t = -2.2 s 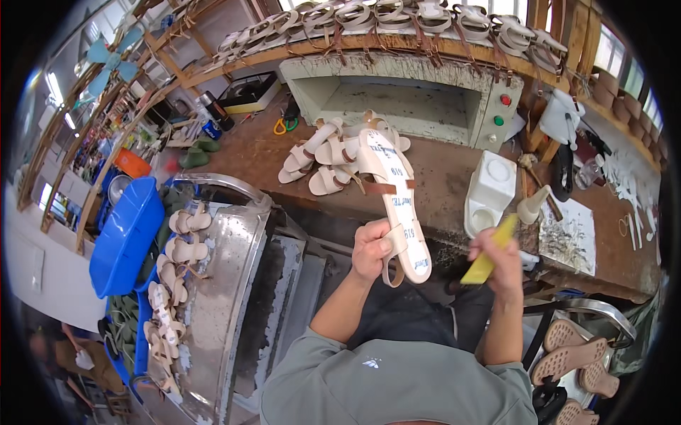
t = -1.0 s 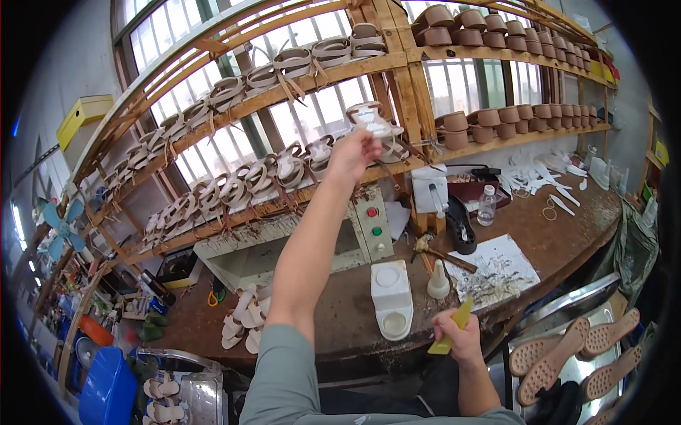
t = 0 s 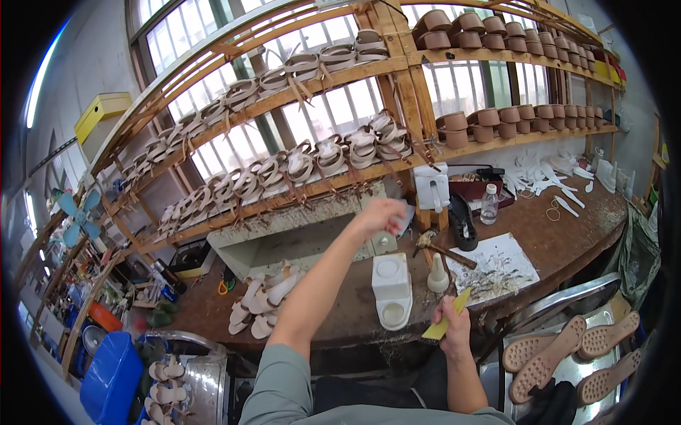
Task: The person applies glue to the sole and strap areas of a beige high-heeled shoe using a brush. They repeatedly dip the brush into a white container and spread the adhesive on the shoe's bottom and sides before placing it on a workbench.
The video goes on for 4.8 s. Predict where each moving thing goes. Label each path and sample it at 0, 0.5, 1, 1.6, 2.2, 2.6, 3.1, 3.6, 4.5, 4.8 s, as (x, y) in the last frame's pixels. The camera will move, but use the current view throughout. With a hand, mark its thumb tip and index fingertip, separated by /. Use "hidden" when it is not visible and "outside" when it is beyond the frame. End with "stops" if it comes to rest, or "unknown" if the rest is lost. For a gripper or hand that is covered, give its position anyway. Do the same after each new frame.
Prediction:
yellow glue brush: (447, 316) (419, 339) (412, 326) (427, 313) (334, 327) (362, 322) (366, 322) (408, 310) (382, 324) (372, 327)
beige sandal stamped 15-001: (277, 291) (277, 291) (287, 284) (264, 289) (333, 380) (356, 366) (366, 360) (346, 355) (347, 332) (339, 333)
left hand: (402, 208)/(404, 210) (329, 331)/(333, 329) (288, 298)/(281, 290) (268, 284)/(268, 290) (338, 382)/(375, 382) (358, 366)/(379, 363) (364, 365)/(386, 366) (338, 349)/(355, 346) (338, 334)/(357, 327) (334, 335)/(354, 329)
right hand: (445, 299)/(443, 305) (416, 323)/(415, 325) (416, 318)/(406, 318) (428, 314)/(422, 306) (331, 336)/(327, 322) (357, 330)/(357, 313) (363, 330)/(362, 312) (402, 310)/(403, 309) (381, 325)/(382, 322) (373, 332)/(372, 323)

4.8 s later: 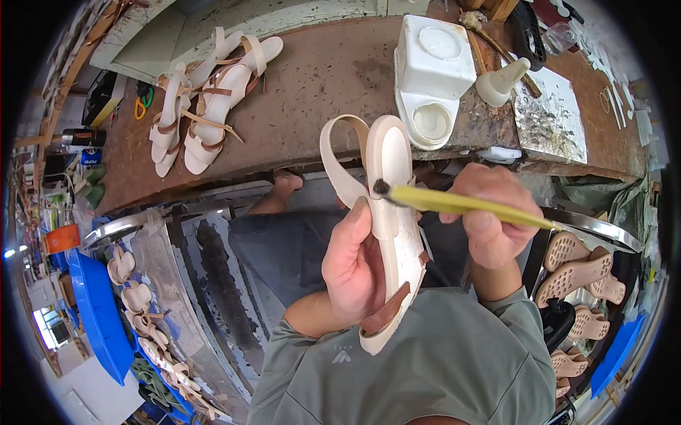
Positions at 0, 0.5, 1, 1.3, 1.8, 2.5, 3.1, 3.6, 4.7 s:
yellow glue brush: (463, 205) (473, 298) (485, 320) (463, 321) (471, 331) (484, 342) (488, 329) (495, 269) (486, 195)
beige sandal stamped 15-001: (394, 234) (401, 279) (395, 303) (400, 300) (405, 293) (413, 294) (415, 304) (397, 290) (287, 250)
left hand: (353, 200)/(398, 180) (358, 257)/(401, 208) (352, 282)/(395, 226) (358, 279)/(396, 222) (361, 270)/(406, 214) (370, 275)/(432, 250) (366, 294)/(423, 238) (348, 266)/(407, 227) (371, 291)/(377, 276)
right hand: (462, 217)/(463, 196) (467, 306)/(474, 289) (478, 322)/(485, 314) (452, 323)/(464, 318) (465, 340)/(473, 325) (482, 354)/(482, 335) (489, 322)/(492, 319) (482, 272)/(488, 262) (477, 174)/(458, 186)

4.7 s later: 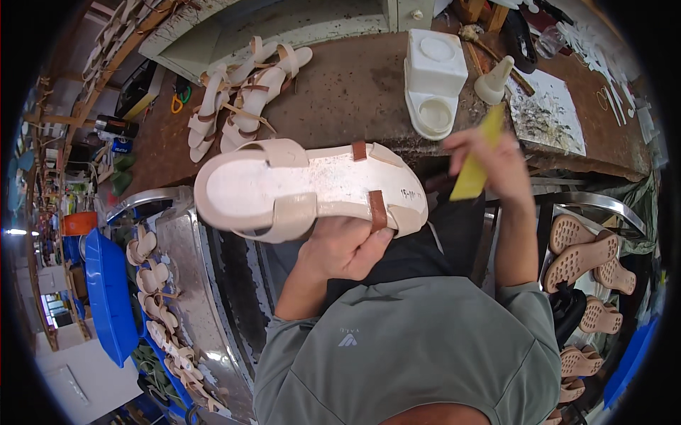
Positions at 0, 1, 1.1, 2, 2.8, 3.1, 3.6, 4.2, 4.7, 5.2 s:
yellow glue brush: (478, 157) (485, 128) (472, 123) (455, 151) (464, 258) (473, 291) (486, 253) (487, 174) (490, 261) (490, 143)
beige sandal stamped 15-001: (314, 191) (325, 143) (324, 133) (367, 138) (366, 173) (366, 167) (346, 169) (367, 157) (347, 150) (345, 198)
left hand: (383, 232)/(388, 218) (360, 167)/(364, 149) (352, 153)/(364, 145) (364, 165)/(381, 145) (362, 202)/(388, 161) (364, 209)/(391, 168) (379, 271)/(392, 206) (379, 216)/(393, 161) (371, 203)/(356, 136) (279, 220)/(321, 196)
right hand: (467, 139)/(455, 154) (477, 125)/(472, 123) (461, 120)/(457, 119) (446, 159)/(445, 145) (447, 267)/(457, 245) (461, 298)/(466, 280) (474, 265)/(475, 248) (487, 186)/(481, 169) (474, 275)/(480, 254) (491, 113)/(476, 118)

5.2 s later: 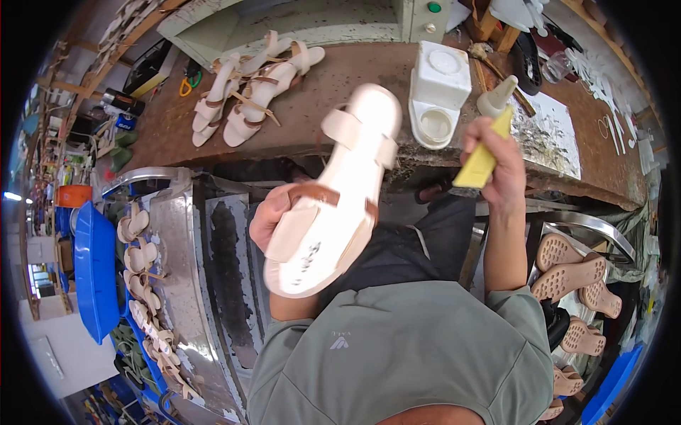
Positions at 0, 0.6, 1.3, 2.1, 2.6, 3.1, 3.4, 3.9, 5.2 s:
yellow glue brush: (484, 154) (430, 185) (456, 137) (436, 258) (466, 247) (480, 249) (475, 280) (474, 290) (483, 173)
beige sandal stamped 15-001: (340, 191) (339, 192) (370, 176) (368, 189) (374, 203) (369, 206) (367, 208) (362, 211) (309, 193)
left hand: (275, 205)/(318, 186) (330, 236)/(316, 214) (378, 198)/(383, 180) (388, 216)/(392, 189) (385, 234)/(382, 199) unknown
right hand: (488, 125)/(473, 130) (421, 153)/(417, 176) (447, 136)/(445, 131) (429, 258)/(429, 234) (458, 286)/(459, 259) (473, 271)/(478, 256) (477, 280)/(479, 271) (460, 303)/(468, 287) (474, 152)/(457, 155)

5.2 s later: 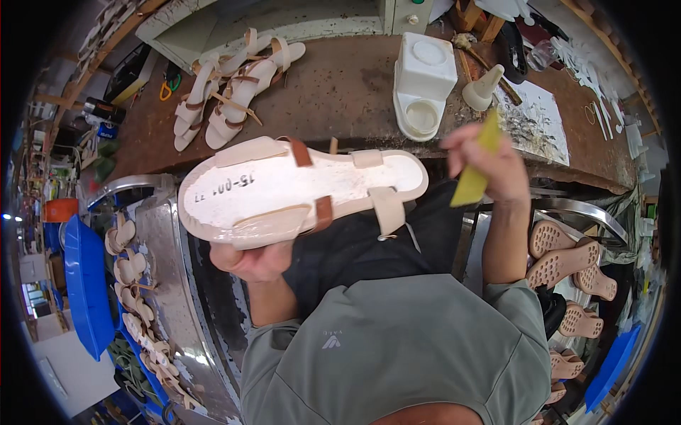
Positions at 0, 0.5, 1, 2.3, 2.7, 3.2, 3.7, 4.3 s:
yellow glue brush: (477, 165) (419, 182) (407, 194) (432, 153) (437, 201) (433, 244) (449, 255) (461, 224)
beige sandal stamped 15-001: (298, 191) (271, 123) (293, 122) (363, 142) (355, 157) (331, 160) (335, 174) (343, 188)
left hand: (287, 217)/(264, 201) (290, 208)/(241, 151) (337, 187)/(340, 155) (371, 205)/(379, 218) (367, 233)/(373, 239) (345, 241)/(351, 246) (351, 275)/(351, 274) (357, 283)/(350, 288)
right hand: (468, 144)/(450, 147) (403, 154)/(388, 173) (389, 165)/(383, 194) (420, 165)/(427, 143) (423, 210)/(432, 191) (422, 254)/(431, 234) (439, 265)/(442, 246) (448, 231)/(463, 214)

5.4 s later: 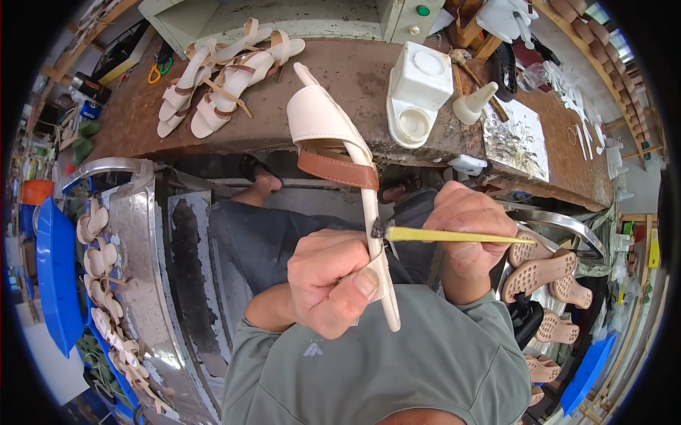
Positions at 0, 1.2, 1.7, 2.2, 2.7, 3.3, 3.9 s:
yellow glue brush: (452, 236) (434, 202) (461, 172) (411, 172) (459, 159) (476, 148) (459, 139)
beige sandal stamped 15-001: (356, 186) (337, 179) (291, 129) (360, 68) hidden hidden hidden
left hand: (369, 280)/(358, 283) (301, 269)/(338, 262) (273, 196)/(312, 180) (347, 169)/(344, 166) unknown
right hand: (446, 250)/(446, 228) (426, 209)/(414, 201) (465, 148)/(448, 161) (394, 153)/(388, 166) (449, 141)/(434, 143) (473, 129)/(461, 134) (470, 138)/(458, 129)

